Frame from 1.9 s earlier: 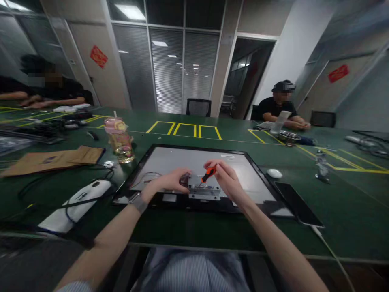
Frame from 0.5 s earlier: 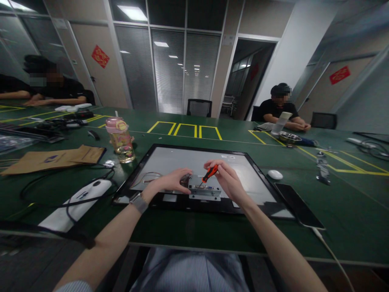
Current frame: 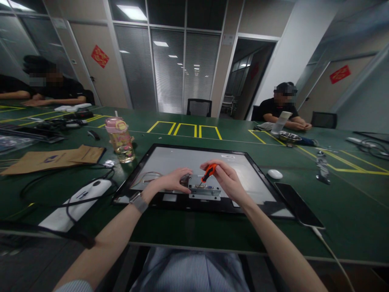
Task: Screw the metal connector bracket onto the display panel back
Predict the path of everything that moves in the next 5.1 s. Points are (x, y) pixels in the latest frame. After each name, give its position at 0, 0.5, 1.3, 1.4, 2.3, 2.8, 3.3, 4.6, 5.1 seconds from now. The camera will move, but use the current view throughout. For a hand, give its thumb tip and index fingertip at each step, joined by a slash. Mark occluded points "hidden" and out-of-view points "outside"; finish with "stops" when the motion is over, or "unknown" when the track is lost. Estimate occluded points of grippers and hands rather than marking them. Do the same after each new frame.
right hand: (216, 167)/(208, 164) (214, 170)/(206, 164) (210, 172)/(207, 165) (213, 170)/(208, 164) (215, 169)/(211, 169) (216, 169)/(212, 169) (215, 168)/(210, 164) stops

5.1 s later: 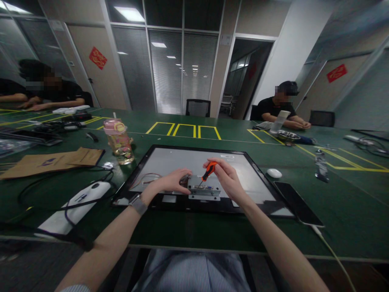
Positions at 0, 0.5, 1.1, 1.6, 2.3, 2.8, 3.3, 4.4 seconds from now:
right hand: (216, 165)/(208, 160) (216, 165)/(208, 158) (215, 168)/(207, 161) (209, 173)/(206, 164) (216, 167)/(209, 155) (213, 169)/(206, 164) (211, 172)/(204, 164) (217, 165)/(208, 160)

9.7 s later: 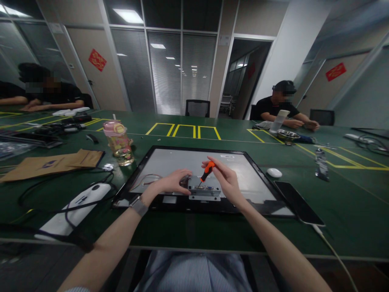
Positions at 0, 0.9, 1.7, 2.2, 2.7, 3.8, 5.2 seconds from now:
right hand: (214, 169)/(208, 158) (215, 167)/(209, 163) (215, 166)/(208, 160) (213, 170)/(206, 161) (213, 173)/(206, 161) (211, 170)/(209, 167) (212, 169)/(207, 163)

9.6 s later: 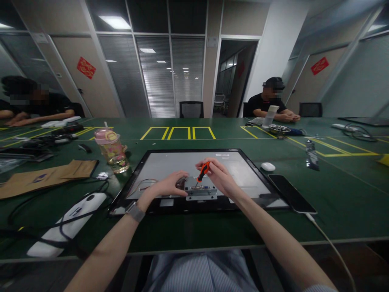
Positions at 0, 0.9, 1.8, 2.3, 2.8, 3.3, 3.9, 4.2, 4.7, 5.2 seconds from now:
right hand: (210, 165)/(203, 164) (208, 167)/(202, 166) (210, 165)/(205, 163) (206, 168)/(202, 159) (211, 162)/(204, 161) (209, 166)/(205, 167) (205, 171)/(201, 162) (208, 166)/(201, 162) stops

